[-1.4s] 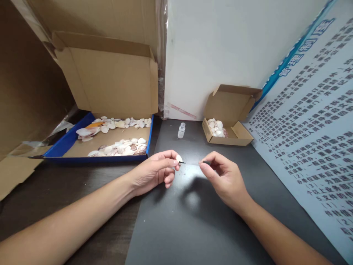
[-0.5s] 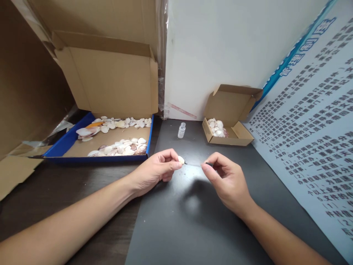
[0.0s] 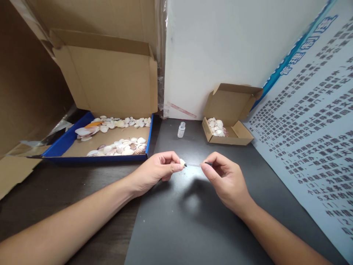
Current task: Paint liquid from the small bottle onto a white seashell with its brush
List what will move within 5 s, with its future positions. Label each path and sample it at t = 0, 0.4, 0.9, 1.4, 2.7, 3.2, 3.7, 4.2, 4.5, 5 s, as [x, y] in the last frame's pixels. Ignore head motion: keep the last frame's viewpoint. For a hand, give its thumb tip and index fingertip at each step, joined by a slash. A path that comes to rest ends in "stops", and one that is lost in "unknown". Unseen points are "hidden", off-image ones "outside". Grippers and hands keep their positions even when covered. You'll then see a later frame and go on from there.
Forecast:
left hand: [187, 165]/[178, 169] [187, 166]/[179, 169] [183, 159]/[178, 163] [185, 161]/[177, 164] [186, 162]/[178, 167] [184, 160]/[176, 165] [185, 161]/[178, 166] [185, 164]/[179, 167] [184, 164]/[179, 167] [182, 163]/[179, 166]

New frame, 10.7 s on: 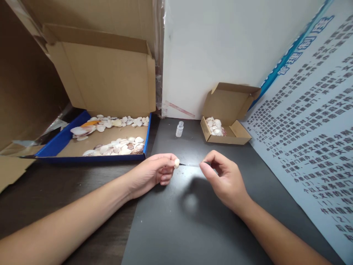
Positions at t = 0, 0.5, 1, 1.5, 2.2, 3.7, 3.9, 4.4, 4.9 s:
right hand: [198, 164]/[205, 172] [199, 165]/[205, 172] [198, 164]/[204, 172] [198, 162]/[200, 167] [199, 159]/[200, 156] [198, 165]/[204, 163] stops

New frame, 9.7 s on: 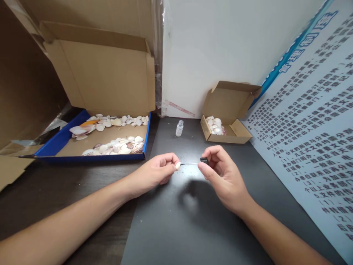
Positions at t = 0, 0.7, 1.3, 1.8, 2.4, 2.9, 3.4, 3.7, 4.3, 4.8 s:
left hand: [184, 165]/[176, 169] [181, 165]/[177, 167] [179, 164]/[175, 166] [176, 165]/[172, 167] [176, 165]/[173, 166] [176, 165]/[173, 166] [176, 166]/[174, 166] [177, 165]/[174, 165] [176, 164]/[173, 165] [177, 162]/[172, 165]

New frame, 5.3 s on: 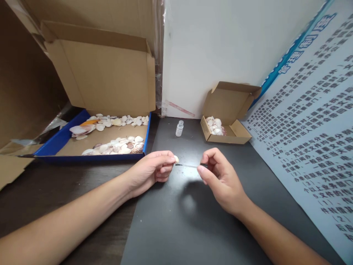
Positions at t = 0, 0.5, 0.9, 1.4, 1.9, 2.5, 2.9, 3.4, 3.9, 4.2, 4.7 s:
left hand: [178, 159]/[171, 164] [177, 158]/[171, 164] [178, 159]/[171, 164] [176, 161]/[171, 164] [177, 165]/[173, 165] [180, 166]/[173, 165] [180, 167]/[173, 167] [182, 167]/[174, 166] stops

